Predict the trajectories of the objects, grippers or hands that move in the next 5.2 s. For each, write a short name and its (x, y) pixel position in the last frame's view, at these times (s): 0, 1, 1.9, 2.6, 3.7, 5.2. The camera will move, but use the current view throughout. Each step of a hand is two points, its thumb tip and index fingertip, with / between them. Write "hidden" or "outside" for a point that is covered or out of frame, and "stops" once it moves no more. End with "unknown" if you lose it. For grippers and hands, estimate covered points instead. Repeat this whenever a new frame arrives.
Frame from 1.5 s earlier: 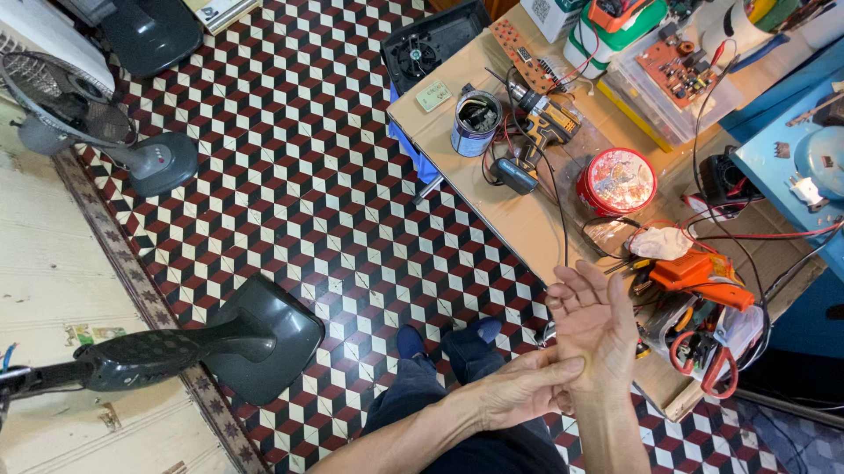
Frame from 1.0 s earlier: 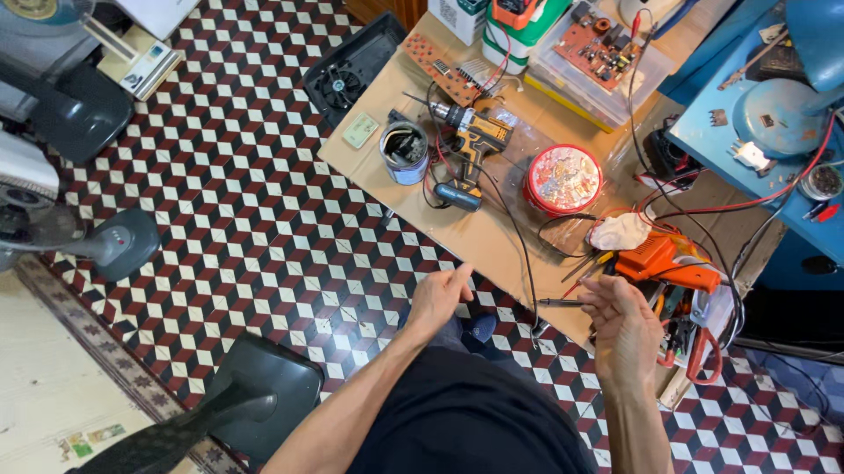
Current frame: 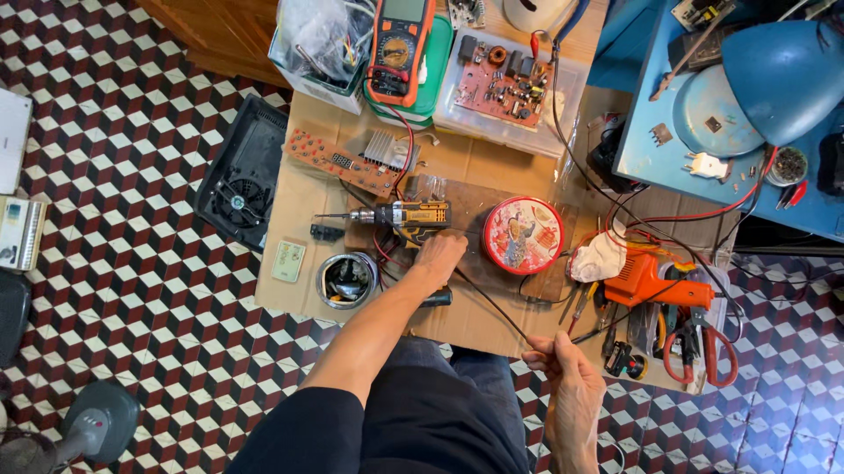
left hand: (449, 257)/(456, 249) (423, 285)/(419, 268) (433, 278)/(423, 258) (459, 209)/(458, 208) (478, 219)/(473, 212) (544, 299)/(543, 278)
right hand: (568, 340)/(543, 341) (479, 289)/(463, 301) (466, 288)/(451, 300) (517, 292)/(498, 302) (535, 273)/(523, 286) (547, 336)/(544, 342)

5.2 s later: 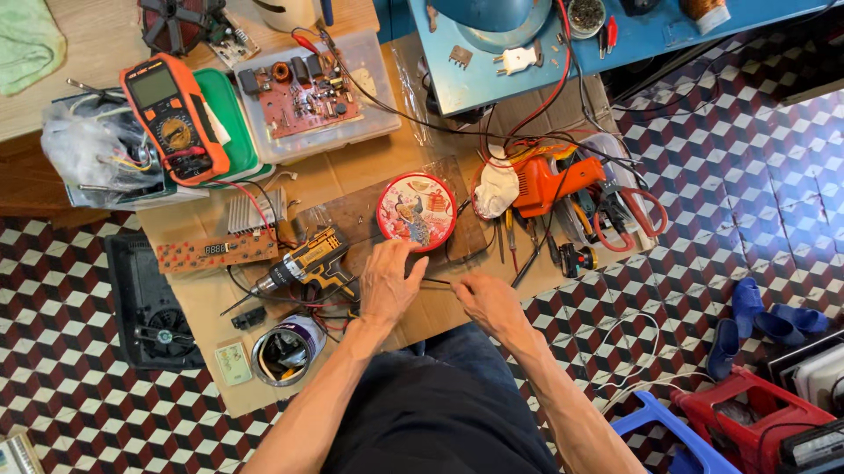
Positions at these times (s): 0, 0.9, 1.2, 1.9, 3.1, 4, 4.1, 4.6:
left hand: (426, 263)/(414, 244) (417, 264)/(404, 235) (416, 224)/(406, 208) (335, 309)/(325, 302) (394, 241)/(392, 231) (439, 116)/(430, 107) (440, 112)/(439, 107) (444, 113)/(447, 112)
right hand: (456, 285)/(461, 288) (467, 219)/(474, 203) (461, 158)/(474, 136) (420, 196)/(425, 168) (421, 83)/(463, 58) (503, 84)/(521, 75) (502, 98)/(520, 88) (484, 99)/(494, 103)

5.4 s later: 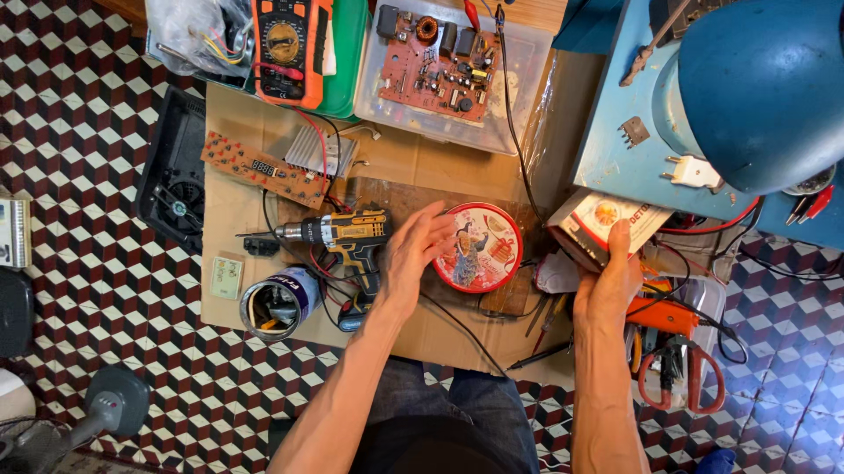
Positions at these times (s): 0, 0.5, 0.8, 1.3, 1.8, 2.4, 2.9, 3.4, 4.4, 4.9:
white Liver Detox box lid: (607, 226) (498, 258) (475, 245) (484, 237) (505, 247) (567, 267) (560, 217) stops
small divided box of parts with blue spool: (583, 253) (484, 315) (451, 296) (428, 269) (416, 275) (464, 251) (480, 250) (477, 247) (473, 241) (473, 241)
left hand: (423, 217)/(439, 207) (441, 274)/(448, 256) (401, 271)/(423, 264) (384, 276)/(406, 270) (395, 281)/(410, 271) (439, 239)/(421, 205) (462, 276)/(465, 255) (461, 282)/(461, 258) (460, 270)/(458, 259) (453, 268)/(470, 249)
right hand: (622, 230)/(615, 219) (505, 286)/(511, 267) (441, 284)/(503, 242) (440, 278)/(498, 241) (443, 293)/(515, 262) (521, 299)/(595, 279) (530, 281)/(534, 269) (478, 278)/(494, 259) (469, 281)/(475, 268) (452, 295)/(468, 274)

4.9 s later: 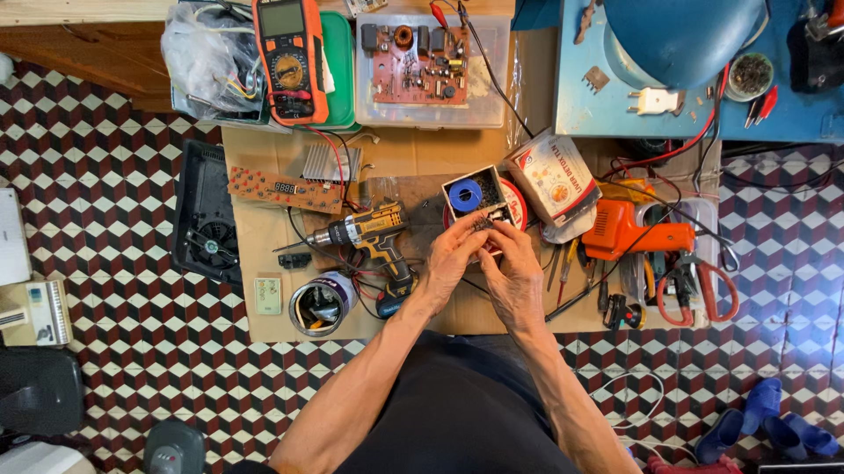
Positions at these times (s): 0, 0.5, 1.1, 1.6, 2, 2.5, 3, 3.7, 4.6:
small divided box of parts with blue spool: (477, 201) (477, 201) (477, 201) (477, 201) (477, 201) (477, 201) (499, 211) (500, 213) (507, 210)
left hand: (474, 235)/(485, 217) (465, 245)/(469, 239) (468, 243)/(465, 228) (491, 242)/(486, 223) (478, 230)/(471, 212) (542, 284)/(535, 251) (503, 255)/(495, 237) (506, 255)/(500, 233) (515, 264)/(500, 246)
right hand: (480, 255)/(489, 232) (582, 93)/(600, 68) (579, 121)/(599, 104) (623, 151)/(645, 139) (603, 140)/(617, 130) (556, 245)/(540, 251) (534, 251)/(524, 252) (530, 251)/(522, 258) (526, 241)/(507, 253)

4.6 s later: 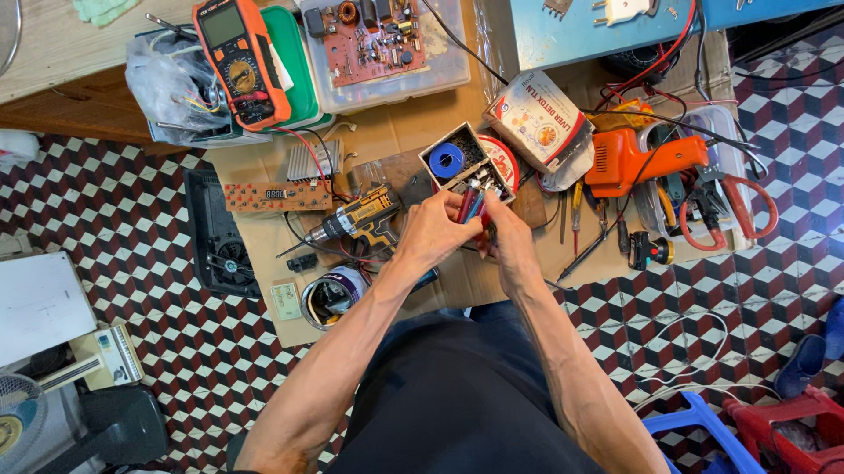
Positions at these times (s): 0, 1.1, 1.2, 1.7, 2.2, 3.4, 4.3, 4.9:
bunch of red and blue lighters: (472, 205) (530, 232) (531, 230) (538, 228) (540, 228) (521, 184) (551, 179) (535, 213)
left hand: (478, 222)/(465, 207) (432, 167)/(416, 143) (431, 169)/(410, 144) (474, 203)/(472, 199) (473, 205)/(469, 202) (505, 161)/(505, 152) (455, 132)/(453, 117) (428, 154)/(423, 150)
right hand: (490, 196)/(476, 213) (513, 224)/(513, 226) (514, 220)/(516, 222) (520, 216)/(523, 219) (521, 217)/(521, 220) (518, 161)/(509, 161) (532, 162)/(531, 154) (517, 204)/(516, 202)

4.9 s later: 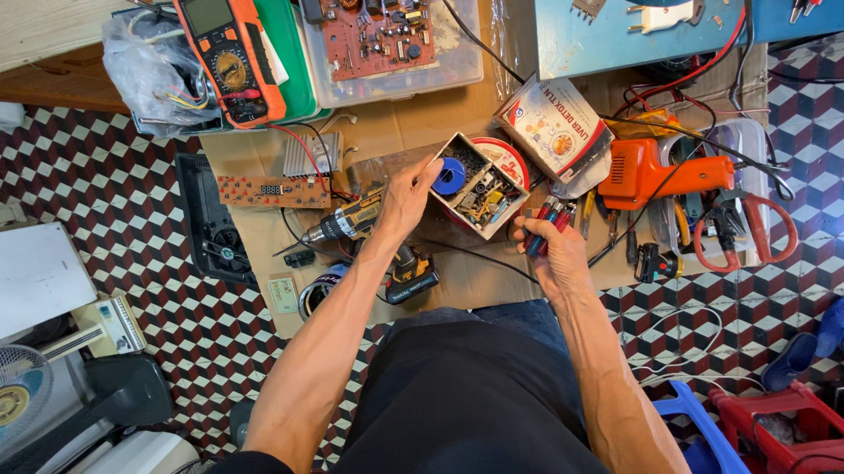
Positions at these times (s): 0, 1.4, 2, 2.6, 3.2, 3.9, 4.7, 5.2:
left hand: (438, 164)/(433, 154) (497, 217)/(509, 156) (501, 195)/(512, 159) (501, 194)/(512, 161) (505, 249)/(487, 216) (518, 260)/(500, 207) (505, 230)/(482, 187) (514, 248)/(491, 206)

